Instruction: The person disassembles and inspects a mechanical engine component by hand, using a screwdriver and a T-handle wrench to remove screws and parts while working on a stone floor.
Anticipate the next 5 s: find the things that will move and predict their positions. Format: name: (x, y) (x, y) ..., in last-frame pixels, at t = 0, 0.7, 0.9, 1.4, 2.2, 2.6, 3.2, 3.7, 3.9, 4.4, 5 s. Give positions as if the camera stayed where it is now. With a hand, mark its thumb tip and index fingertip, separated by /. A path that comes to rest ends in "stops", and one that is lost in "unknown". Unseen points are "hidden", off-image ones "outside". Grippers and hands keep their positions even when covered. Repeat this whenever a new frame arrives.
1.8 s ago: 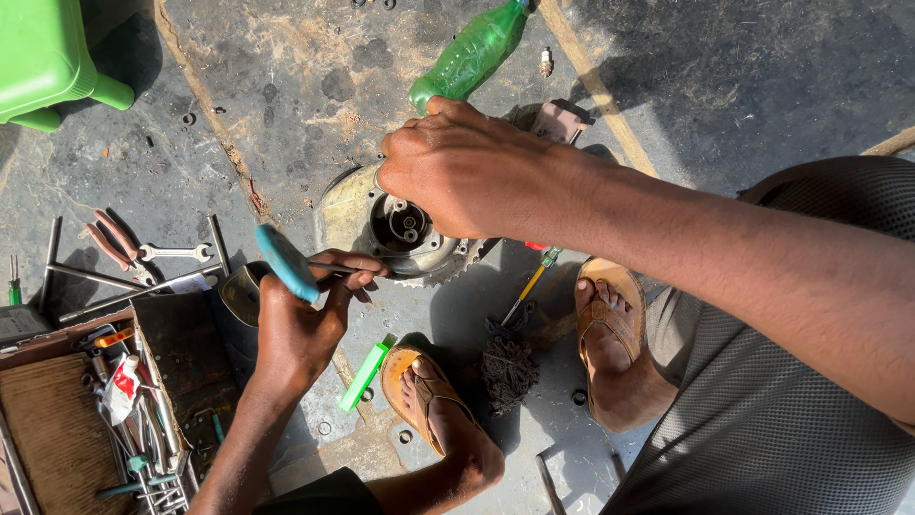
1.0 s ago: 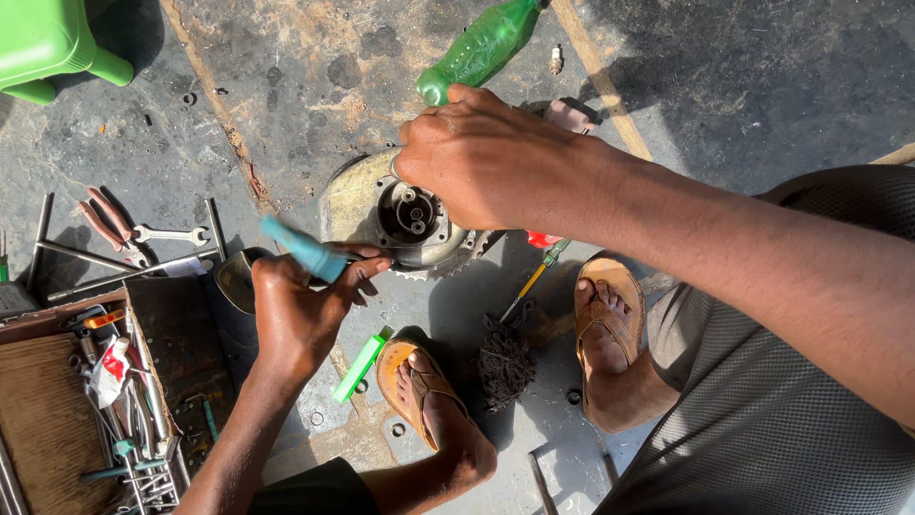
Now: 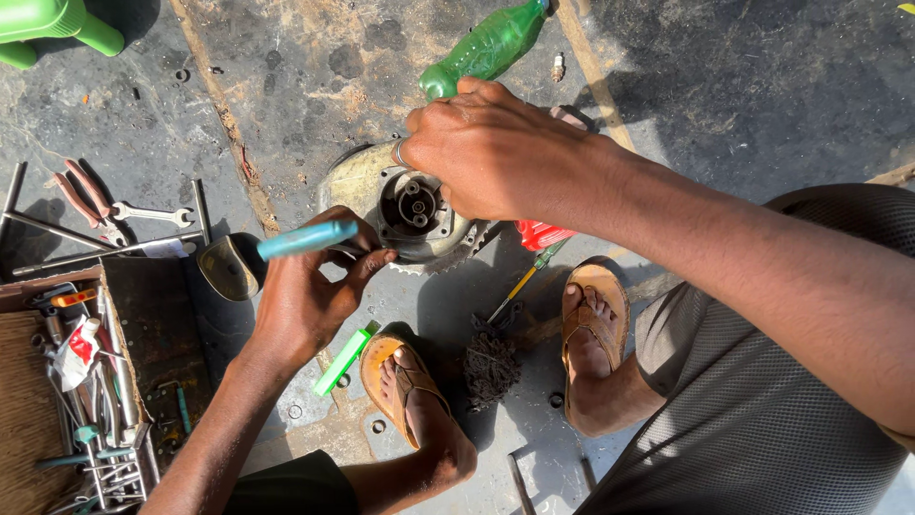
blue T-handle wrench: (315, 240) (308, 219) (352, 220) (254, 191) (239, 161) (290, 122) (246, 122) (373, 95) (378, 58) (353, 78) (324, 123)
grey metal engine cover: (386, 200) (365, 208) (362, 212) (344, 208) (344, 208) (344, 208) (344, 208) (344, 208) (398, 211) (416, 213) (395, 221)
left hand: (394, 258)/(370, 253) (371, 249)/(369, 237) (391, 256)/(371, 247) (341, 245)/(317, 212) (323, 213)/(312, 211) (353, 200)/(332, 200) (298, 173)/(304, 154) (381, 179)/(374, 144) (406, 219)/(373, 118) (413, 278)/(381, 160) (458, 292)/(390, 167)
right hand: (459, 171)/(435, 171) (452, 180)/(422, 168) (452, 181)/(432, 177) (409, 264)/(396, 242) (433, 295)/(427, 298) (460, 354)/(457, 349) (354, 239)/(343, 232) (326, 128)/(301, 94) (358, 82)/(343, 46) (344, 96)/(339, 73) (365, 132)/(328, 103)

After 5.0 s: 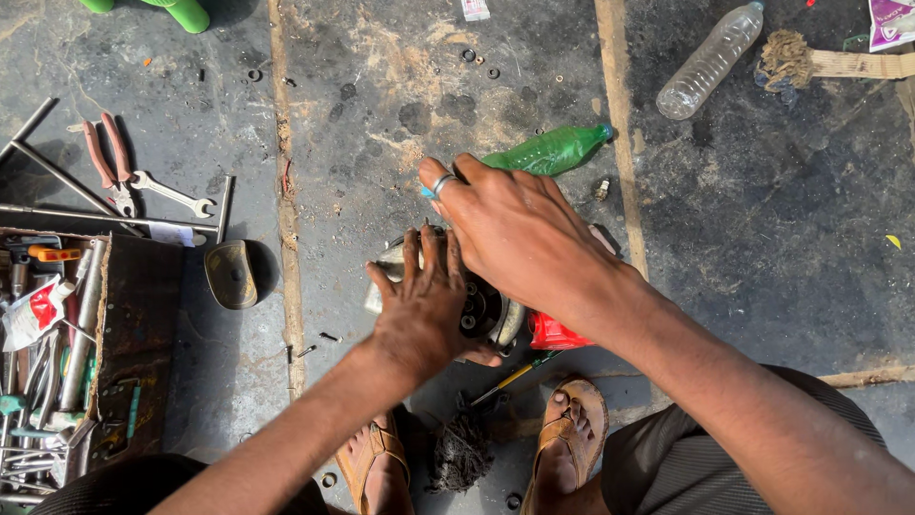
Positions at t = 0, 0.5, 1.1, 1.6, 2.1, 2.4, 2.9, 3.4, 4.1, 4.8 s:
blue T-handle wrench: (429, 192) (417, 202) (443, 215) (438, 213) (433, 212) (409, 210) (426, 201) (439, 208) (432, 213) (467, 222)
left hand: (488, 373)/(452, 235) (501, 367)/(453, 234) (499, 370)/(494, 251) (499, 370)/(500, 250) (500, 372)/(499, 251) (514, 358)/(499, 248) (516, 358)/(504, 258) stops
right hand: (464, 213)/(438, 175) (476, 215)/(415, 184) (518, 222)/(475, 206) (485, 201)/(471, 201) (486, 221)/(436, 187) (444, 215)/(403, 182) (413, 200)/(412, 181) (430, 203)/(433, 202) (430, 205)/(434, 207) (441, 210)/(419, 173)

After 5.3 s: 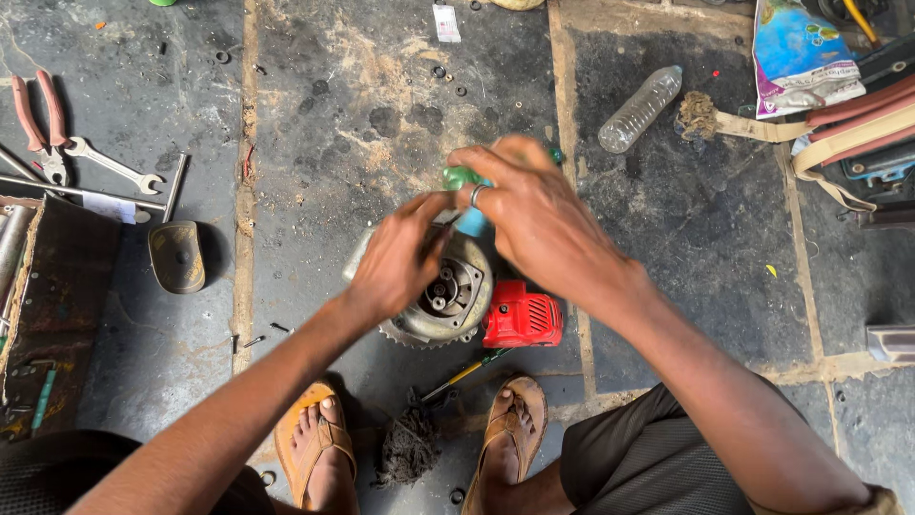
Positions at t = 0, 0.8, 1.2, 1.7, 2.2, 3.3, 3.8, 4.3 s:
blue T-handle wrench: (470, 219) (478, 177) (470, 173) (455, 192) (472, 169) (466, 169) (469, 170) (488, 159)
left hand: (444, 235)/(444, 202) (477, 207)/(459, 192) (451, 209)/(470, 203) (475, 213)/(470, 201) (471, 210)/(460, 201) (468, 208)/(465, 186) (466, 206)/(453, 202) (460, 201)/(472, 191)
right hand: (517, 207)/(453, 191) (588, 170)/(555, 142) (578, 171)/(552, 149) (544, 182)/(523, 167) (540, 187)/(517, 172) (528, 191)/(516, 165) (520, 196)/(511, 174) (518, 198)/(513, 166)

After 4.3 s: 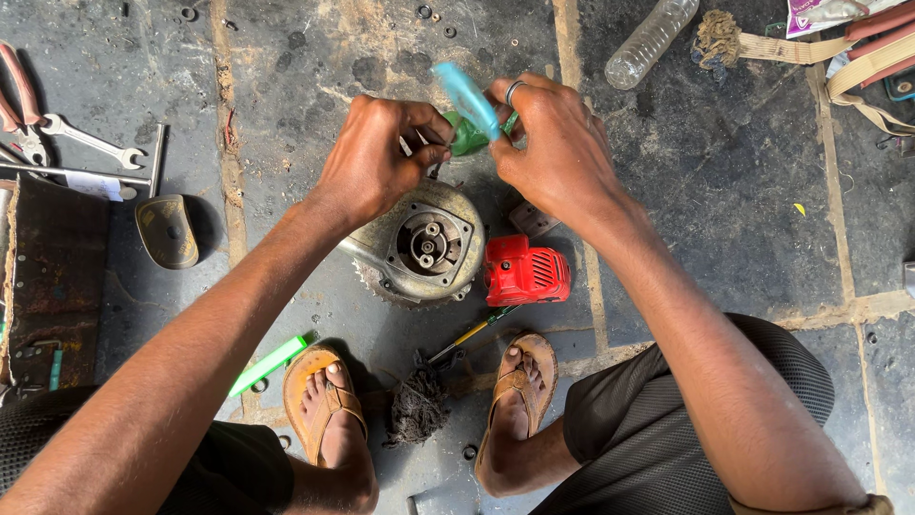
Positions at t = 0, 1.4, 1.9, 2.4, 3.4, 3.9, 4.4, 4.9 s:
blue T-handle wrench: (465, 104) (427, 96) (429, 91) (419, 112) (430, 130) (431, 87) (380, 72) (379, 93)
left hand: (438, 153)/(449, 142) (436, 154)/(437, 125) (424, 157)/(443, 137) (457, 168)/(438, 142) (438, 179)/(445, 161) (438, 151)/(431, 148) (394, 25)/(388, 42) (389, 26)/(383, 34)
right hand: (500, 146)/(492, 110) (489, 156)/(492, 140) (467, 193)/(467, 164) (464, 191)/(454, 176) (445, 185)/(452, 181) (439, 186)/(439, 176) (415, 204)/(411, 195) (393, 375)/(386, 368)

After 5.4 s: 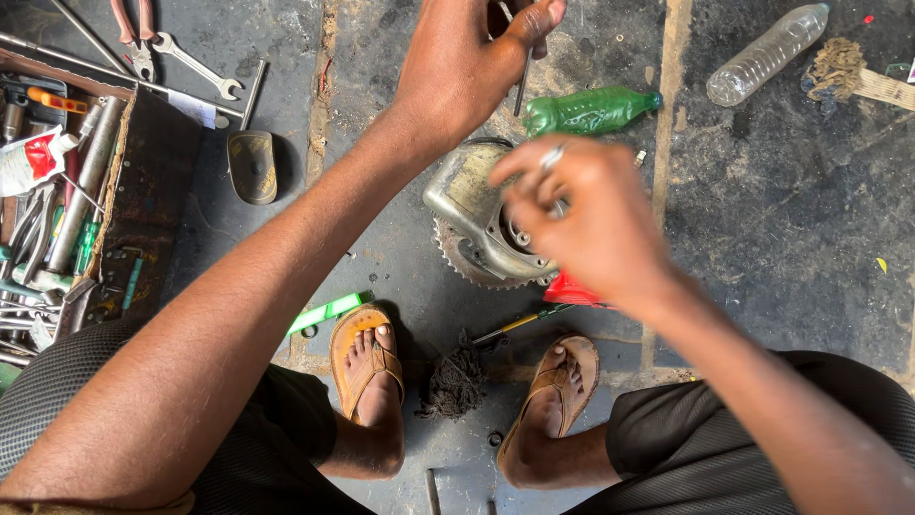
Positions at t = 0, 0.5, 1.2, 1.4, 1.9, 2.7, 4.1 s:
blue T-handle wrench: (523, 74) (541, 70) (541, 30) (540, 34) (511, 101) (518, 103) outside
grey metal engine cover: (479, 212) (497, 198) (491, 190) (488, 191) (584, 127) (648, 271) (430, 310)
left hand: (555, 9)/(539, 19) (562, 15)/(549, 19) (561, 38)/(554, 22) (561, 40)/(553, 22) (544, 4)/(533, 13) (542, 7)/(533, 15) (567, 48)/outside
right hand: (509, 197)/(493, 187) (511, 246)/(536, 112) (507, 277)/(505, 137) (508, 271)/(507, 134) (560, 191)/(597, 62) (689, 349)/(623, 224) (435, 332)/(439, 276)

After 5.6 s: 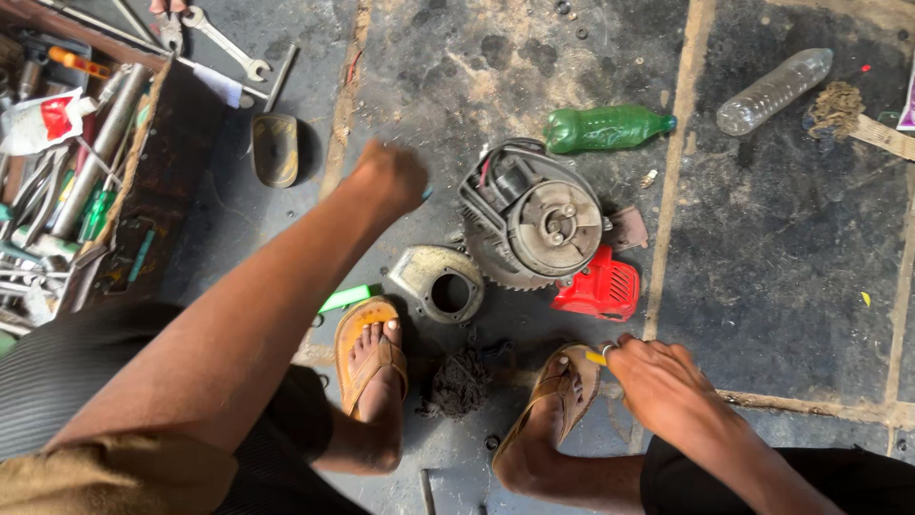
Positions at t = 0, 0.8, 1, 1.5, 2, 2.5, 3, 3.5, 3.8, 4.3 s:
blue T-handle wrench: (426, 192) (335, 198) stops
green screwdriver handle: hidden (682, 259) (742, 187) (703, 105) (686, 97) (684, 92) (684, 95) (793, 73) (866, 44) (750, 94)
yellow-sleeved screwdriver shaft: (595, 358) (586, 277) (615, 265) (579, 162) (576, 155) (572, 153) (574, 153) (642, 97) (560, 20) outside
left hand: (409, 187)/(406, 188) (356, 204)/(359, 209) (390, 182)/(402, 172) (456, 232)/(513, 157) (459, 232)/(516, 153) (461, 231)/(516, 154) (485, 209)/(522, 178) (573, 133)/(627, 97) (532, 71)/(565, 62) outside
right hand: (639, 380)/(617, 364) (648, 283)/(652, 256) (710, 193)/(736, 163) (669, 106)/(720, 73) (654, 104)/(706, 63) (659, 99)/(697, 41) (657, 101)/(696, 62) (818, 89)/(818, 83) outside/(878, 54) (766, 101)/(786, 88)

